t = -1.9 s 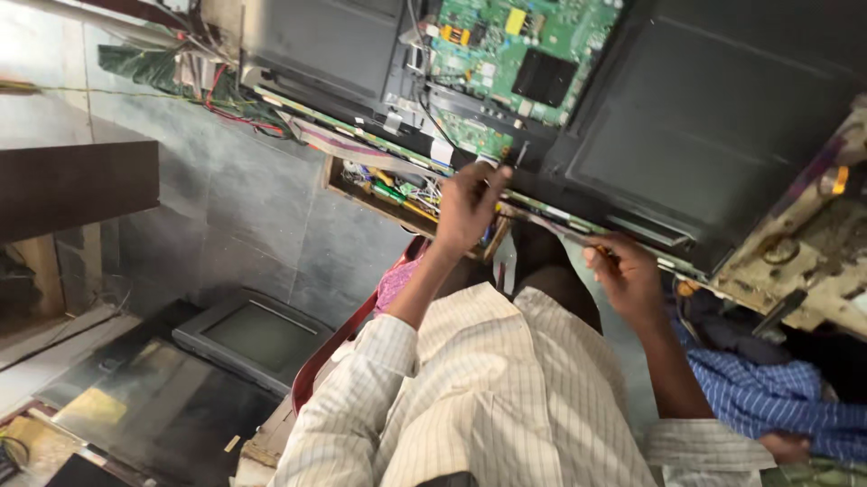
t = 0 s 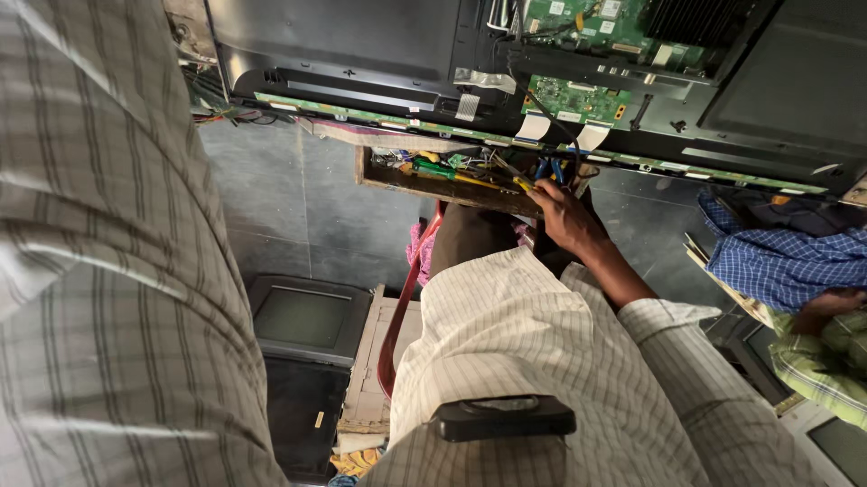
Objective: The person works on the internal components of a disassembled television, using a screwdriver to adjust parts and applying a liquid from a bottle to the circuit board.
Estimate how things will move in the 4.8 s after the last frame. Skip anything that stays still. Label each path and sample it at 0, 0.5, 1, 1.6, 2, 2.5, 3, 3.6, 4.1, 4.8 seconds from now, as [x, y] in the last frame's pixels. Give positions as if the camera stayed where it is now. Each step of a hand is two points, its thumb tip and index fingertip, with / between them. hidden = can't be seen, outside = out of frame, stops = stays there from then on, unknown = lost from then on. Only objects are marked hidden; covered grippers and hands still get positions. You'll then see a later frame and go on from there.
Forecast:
yellow-handled screwdriver: [523, 183] [533, 171] [558, 172] [597, 173] [563, 171] [552, 175] [558, 177] [560, 157] stops
small bottle of orange liquid: hidden hidden hidden [554, 192] [578, 215] [574, 221] [575, 218] [583, 203] [588, 208] [596, 211]
small silver bottle cap: hidden hidden hidden [548, 222] [581, 235] [575, 243] [578, 239] [585, 230] hidden hidden
black smartphone: [504, 418] [504, 418] [504, 418] [504, 418] [504, 418] [504, 418] [504, 418] [504, 418] [504, 418] outside
right hand: [549, 206]/[530, 190] [546, 197]/[525, 183] [540, 180]/[535, 160] [585, 226]/[578, 174] [558, 226]/[552, 187] [554, 224]/[553, 190] [560, 217]/[559, 190] [569, 210]/[565, 182] [573, 219]/[575, 184] [582, 217]/[574, 181]

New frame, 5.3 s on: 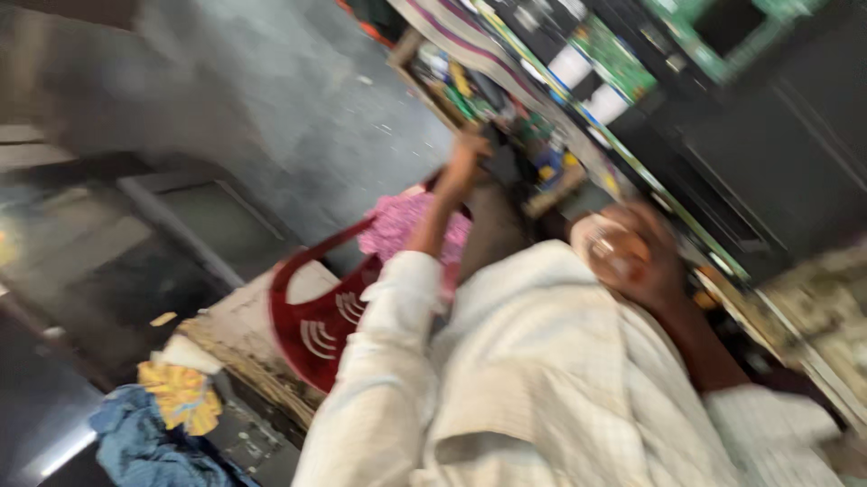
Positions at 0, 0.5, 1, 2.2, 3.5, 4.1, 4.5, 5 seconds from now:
yellow-handled screwdriver: [616, 192] [654, 206] [657, 191] [720, 301] [805, 316] [810, 305] [806, 309] [823, 330]
small bottle of orange liquid: [610, 249] [643, 268] [629, 255] [629, 241] stops
black smartphone: [501, 160] [517, 156] [536, 131] stops
left hand: [486, 139]/[489, 135] [502, 135]/[481, 101] [641, 283]/[665, 221] [631, 260]/[643, 226] [638, 258]/[643, 221] [626, 260]/[643, 224] stops
right hand: [594, 263]/[613, 221] [602, 261]/[627, 218] [606, 254]/[642, 220] [719, 308]/[740, 310] [827, 331]/[829, 332] [827, 317]/[827, 313] [822, 324]/[832, 318] [844, 351]/[850, 348]

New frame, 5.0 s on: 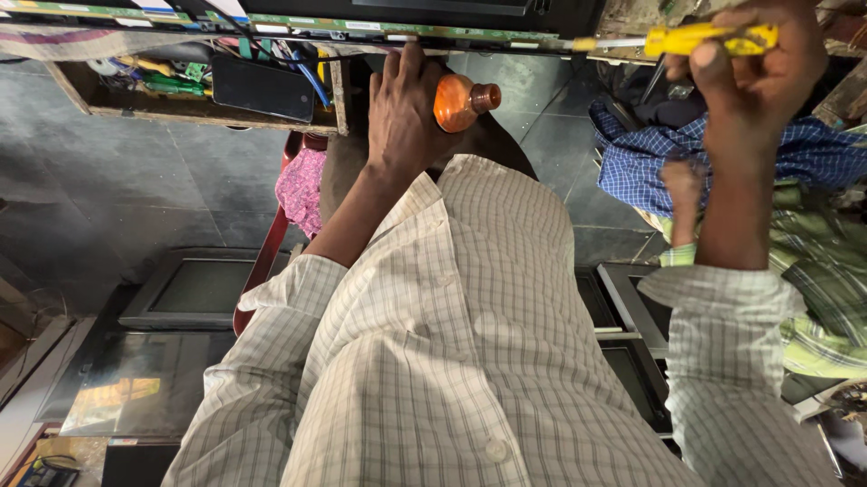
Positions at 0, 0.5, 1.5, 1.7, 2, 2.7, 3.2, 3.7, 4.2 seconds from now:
yellow-handled screwdriver: [673, 41] [533, 94] [650, 24] [653, 20] [652, 19] [672, 8] outside outside outside
small bottle of orange liquid: [454, 101] [445, 105] [457, 100] [454, 103] [454, 103] [444, 101] [435, 102] [439, 115] [441, 106]
left hand: [462, 122]/[437, 81] [468, 118]/[438, 78] [471, 112]/[440, 77] [471, 116]/[446, 79] [469, 119]/[447, 79] [461, 120]/[429, 70] stops
right hand: [705, 52]/[718, 34] [536, 106]/[551, 81] [674, 36]/[695, 14] [678, 32]/[686, 13] [680, 32]/[689, 7] [700, 18]/[721, 0] outside outside outside

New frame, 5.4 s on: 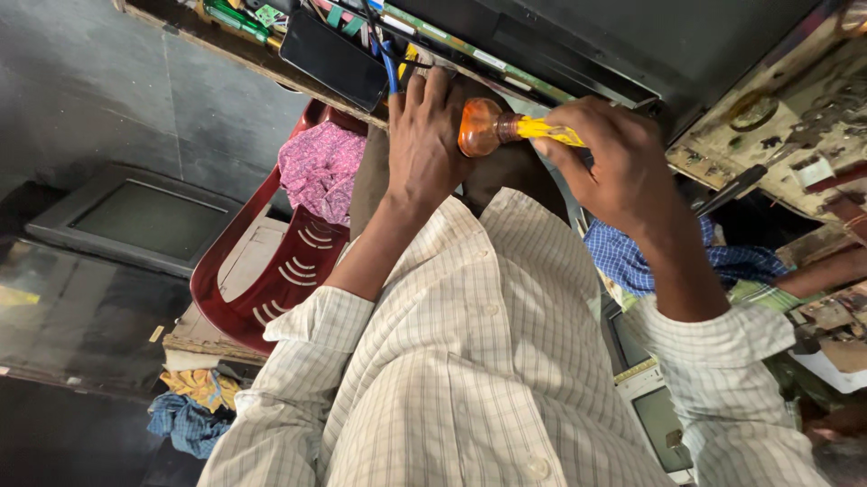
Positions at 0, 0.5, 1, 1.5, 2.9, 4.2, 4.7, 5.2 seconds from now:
yellow-handled screwdriver: [539, 129] [620, 100] [607, 46] [598, 44] [608, 43] outside outside outside
small bottle of orange liquid: [478, 127] [474, 116] [463, 109] [467, 113] [461, 118] [424, 95] [420, 97] [396, 90]
left hand: [483, 135]/[464, 90] [483, 140]/[460, 86] [470, 136]/[444, 86] [478, 138]/[453, 85] [472, 144]/[447, 94] [448, 110]/[415, 62] [445, 110]/[417, 61] [423, 106]/[388, 65]
right hand: [539, 144]/[558, 123] [650, 102]/[666, 89] [630, 52]/[649, 35] [621, 59]/[641, 37] [632, 55]/[645, 39] outside outside outside

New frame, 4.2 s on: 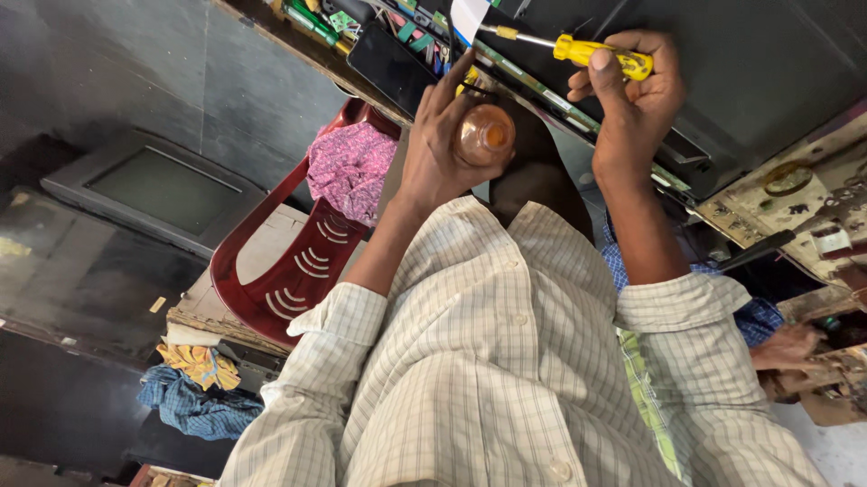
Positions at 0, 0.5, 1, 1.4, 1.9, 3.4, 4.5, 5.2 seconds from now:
yellow-handled screwdriver: [572, 50] [550, 53] [557, 47] [559, 46] [564, 40] [512, 150] [501, 154] [630, 118]
small bottle of orange liquid: [484, 135] [478, 137] [454, 125] [456, 133] [462, 114] [468, 118] [460, 130] [451, 117]
left hand: [503, 153]/[482, 105] [499, 152]/[484, 105] [477, 143]/[451, 100] [473, 151]/[457, 100] [481, 138]/[470, 78] [471, 143]/[460, 80] [456, 151]/[458, 91] [452, 152]/[452, 84]
right hand: [601, 53]/[610, 45] [574, 54]/[583, 45] [583, 49]/[593, 42] [590, 45]/[597, 39] [587, 51]/[599, 43] [516, 169]/[531, 151] [524, 176]/[506, 155] [675, 119]/[675, 112]

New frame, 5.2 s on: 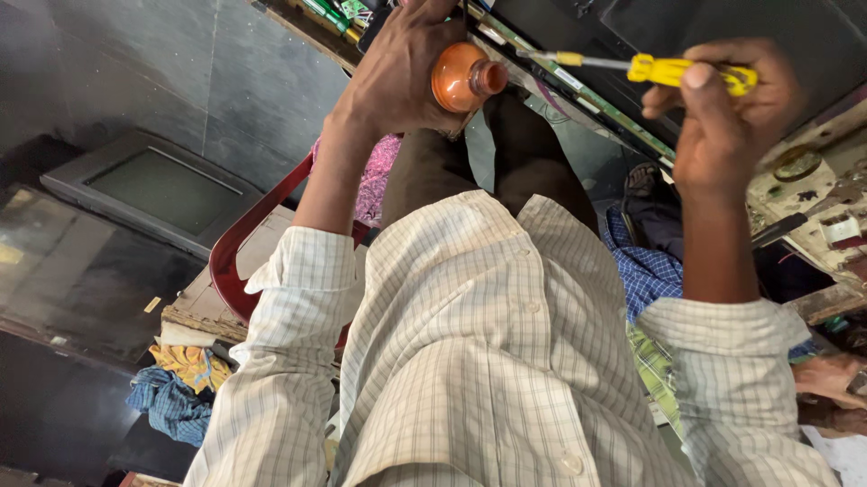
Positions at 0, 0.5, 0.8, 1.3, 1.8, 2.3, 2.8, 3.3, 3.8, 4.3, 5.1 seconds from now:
yellow-handled screwdriver: [648, 69] [560, 14] [559, 14] [564, 16] [559, 4] outside [556, 1] [553, 2] [556, 2] outside [549, 109]
small bottle of orange liquid: [463, 77] [472, 73] [473, 73] [475, 74] [476, 70] [475, 72] [473, 73] [474, 73] [477, 77] [476, 75] [436, 114]
left hand: [463, 116]/[466, 42] [462, 117]/[480, 41] [470, 113]/[483, 36] [470, 114]/[484, 32] [474, 112]/[486, 33] [474, 111]/[487, 31] [474, 111]/[487, 29] [474, 114]/[486, 29] [473, 113]/[491, 31] [474, 114]/[490, 35] [443, 145]/[445, 88]
right hand: [695, 65]/[694, 61] [583, 25]/[583, 13] [579, 28]/[584, 11] [580, 26]/[583, 12] [575, 14]/[579, 8] [568, 14]/[570, 9] [576, 13]/[574, 1] [564, 12]/[569, 6] [578, 4]/[573, 6] [569, 1]/[566, 0] [573, 113]/[572, 102]

